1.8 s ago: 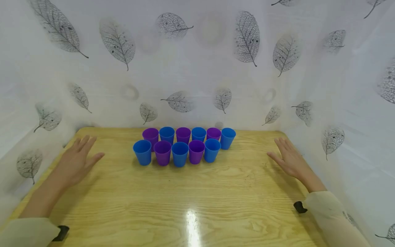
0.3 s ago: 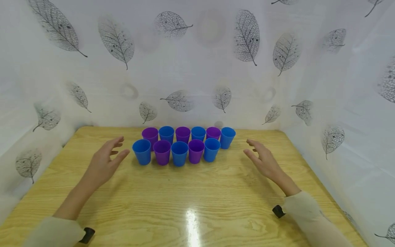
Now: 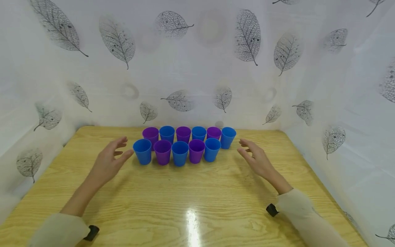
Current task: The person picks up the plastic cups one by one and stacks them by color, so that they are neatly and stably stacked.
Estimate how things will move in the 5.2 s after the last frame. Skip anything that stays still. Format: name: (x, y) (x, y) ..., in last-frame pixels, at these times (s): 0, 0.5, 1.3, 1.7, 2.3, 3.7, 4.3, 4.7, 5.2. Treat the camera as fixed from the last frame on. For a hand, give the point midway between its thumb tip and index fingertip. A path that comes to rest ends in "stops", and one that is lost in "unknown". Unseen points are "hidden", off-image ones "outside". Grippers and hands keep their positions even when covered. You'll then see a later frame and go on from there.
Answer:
blue plastic cup: (143, 152) (143, 152) (143, 152) (143, 152) (143, 151) (145, 171) (155, 178) (160, 179) (161, 179)
blue plastic cup: (212, 150) (212, 150) (212, 150) (212, 150) (212, 150) (225, 152) (223, 152) (218, 154) (201, 154)
left hand: (129, 143) (134, 146) (138, 147) (141, 147) (142, 146) (146, 168) (155, 176) (161, 177) (161, 177)
right hand: (239, 144) (226, 145) (214, 147) (213, 146) (213, 146) (226, 147) (223, 147) (219, 150) (201, 149)

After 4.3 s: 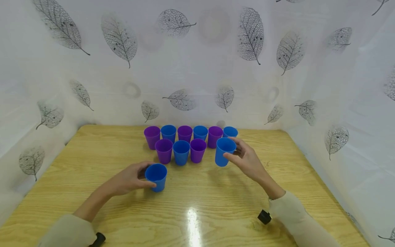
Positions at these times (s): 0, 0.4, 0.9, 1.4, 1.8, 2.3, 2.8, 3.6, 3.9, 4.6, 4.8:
blue plastic cup: (157, 177) (162, 178) (163, 178) (162, 178) (162, 182) (163, 186) stops
blue plastic cup: (225, 152) (220, 154) (203, 154) (182, 154) (169, 158) (163, 162) (163, 164) (162, 175) stops
right hand: (225, 147) (221, 149) (203, 149) (181, 149) (168, 153) (161, 157) (162, 160) (169, 160) (177, 155) (191, 142) (190, 140)

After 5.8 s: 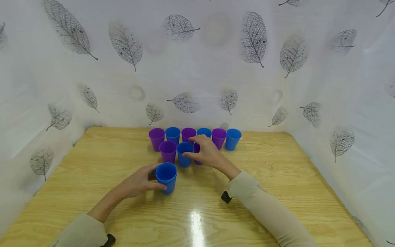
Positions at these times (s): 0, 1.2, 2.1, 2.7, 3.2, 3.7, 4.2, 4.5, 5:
blue plastic cup: (185, 154) (187, 144) (195, 146) (186, 156) (171, 157) (164, 158) (165, 161) (166, 163) (167, 171)
right hand: (186, 148) (187, 141) (196, 140) (189, 148) (174, 147) (165, 149) (165, 155) (165, 156) (175, 149)

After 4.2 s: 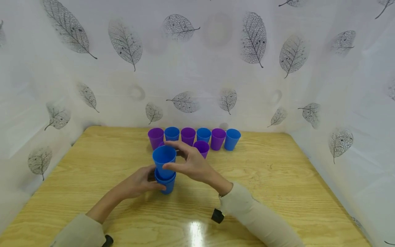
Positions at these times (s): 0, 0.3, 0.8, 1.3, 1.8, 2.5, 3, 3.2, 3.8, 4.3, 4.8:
blue plastic cup: (165, 161) (165, 163) (165, 171) stops
blue plastic cup: (172, 134) (172, 134) (172, 134) (172, 134) (172, 134) (172, 134) (172, 134) (172, 136) (172, 135) (173, 126) (179, 120)
right hand: (164, 155) (164, 156) (175, 149) (188, 134) (189, 125) (179, 127) (173, 130) (172, 131) (171, 132) (173, 121) (178, 113)

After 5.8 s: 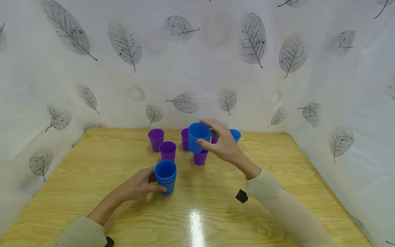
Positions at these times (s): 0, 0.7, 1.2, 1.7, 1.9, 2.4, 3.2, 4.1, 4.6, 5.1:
blue plastic cup: (198, 137) (207, 157) (197, 159) (181, 155) (175, 154) (166, 155) (165, 168) stops
right hand: (198, 131) (207, 151) (196, 152) (181, 148) (175, 146) (166, 149) (170, 155) (209, 142) (232, 138) (243, 137)

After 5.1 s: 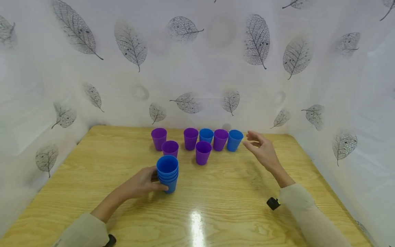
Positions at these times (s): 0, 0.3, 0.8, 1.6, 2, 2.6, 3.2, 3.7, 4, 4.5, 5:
blue plastic cup: (234, 141) (234, 141) (234, 141) (233, 141) (233, 140) (239, 143) (237, 146) (230, 149) (227, 150) (222, 154) (211, 156)
right hand: (246, 137) (246, 137) (243, 137) (236, 136) (235, 136) (240, 137) (239, 140) (231, 145) (228, 146) (223, 149) (213, 152)

